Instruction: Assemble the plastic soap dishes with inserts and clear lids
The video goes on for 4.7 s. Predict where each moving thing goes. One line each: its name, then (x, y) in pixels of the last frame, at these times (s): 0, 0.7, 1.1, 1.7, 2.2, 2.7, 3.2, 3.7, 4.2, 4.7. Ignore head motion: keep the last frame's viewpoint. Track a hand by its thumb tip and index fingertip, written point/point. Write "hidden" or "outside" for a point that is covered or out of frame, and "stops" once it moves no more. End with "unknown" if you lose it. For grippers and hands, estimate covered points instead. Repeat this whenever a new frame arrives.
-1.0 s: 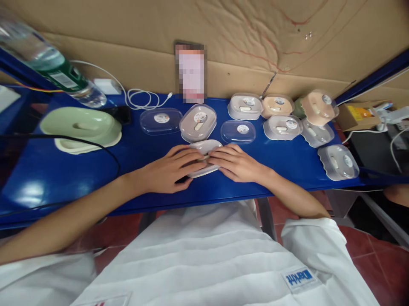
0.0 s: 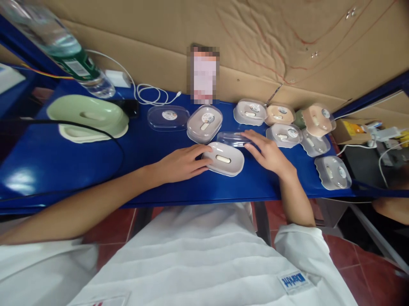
grey soap dish with insert: (224, 160) (219, 157) (217, 156) (217, 155) (218, 153) (216, 152) (221, 152) (220, 152) (220, 153) (277, 159)
clear lid with sticker: (233, 139) (218, 154) (217, 153) (217, 152) (217, 149) (217, 148) (221, 148) (221, 149) (220, 149) (278, 155)
left hand: (206, 166)/(212, 163) (208, 167)/(216, 153) (207, 166)/(215, 151) (206, 164)/(216, 150) (204, 161)/(216, 147) (205, 160)/(215, 145) (206, 160)/(212, 149) (206, 162)/(211, 152) (204, 158)/(209, 147) (175, 132)/(168, 115)
right hand: (244, 149)/(237, 134) (226, 170)/(219, 162) (223, 169)/(210, 153) (222, 167)/(212, 153) (221, 168)/(211, 150) (222, 165)/(214, 149) (223, 168)/(221, 139) (224, 172)/(221, 139) (227, 169)/(223, 142) (278, 168)/(274, 152)

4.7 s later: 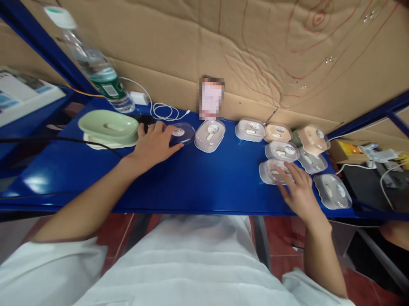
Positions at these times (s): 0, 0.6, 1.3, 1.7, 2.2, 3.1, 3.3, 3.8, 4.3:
grey soap dish with insert: (275, 173) (290, 174) stops
clear lid with sticker: (276, 170) (291, 171) stops
green slotted insert: (109, 126) (109, 126) (194, 179) (217, 165) (211, 176) (210, 171) (212, 165) (216, 167) (217, 165)
cream soap dish base: (107, 143) (107, 143) (107, 143) (138, 161) (211, 182) (210, 180) (212, 174) (215, 175) (216, 173)
clear lid with sticker: (178, 133) (178, 133) (178, 133) (178, 133) (178, 133) (178, 133) (186, 134) (219, 163) (219, 161)
left hand: (181, 144)/(176, 130) (150, 146)/(147, 124) (192, 194)/(195, 186) (148, 173)/(146, 163) (207, 192)/(207, 172) (186, 147)/(181, 128) (183, 138)/(182, 127) (212, 178)/(223, 165) (210, 179)/(222, 162)
right hand: (276, 182)/(272, 167) (249, 170)/(248, 162) (220, 190)/(212, 178) (228, 181)/(225, 174) (222, 192)/(218, 184) (222, 188)/(214, 178) (223, 185)/(215, 173) (224, 183)/(220, 160) (227, 180)/(222, 159)

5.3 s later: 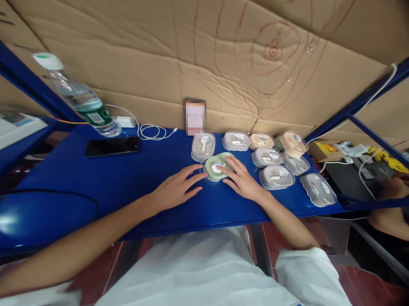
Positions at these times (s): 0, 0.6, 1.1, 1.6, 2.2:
green slotted insert: (219, 167) (224, 163) stops
cream soap dish base: (219, 174) (224, 170) stops
clear lid with sticker: (220, 165) (224, 160) stops
grey soap dish with clear lid: (203, 146) (203, 146) (203, 150) (182, 157) (182, 157)
left hand: (199, 186)/(206, 176) (200, 188)/(210, 175) (202, 167)/(201, 153) (199, 123)/(182, 103) (209, 122)/(191, 96)
right hand: (224, 181)/(217, 167) (229, 170)/(228, 157) (231, 174)/(234, 154) stops

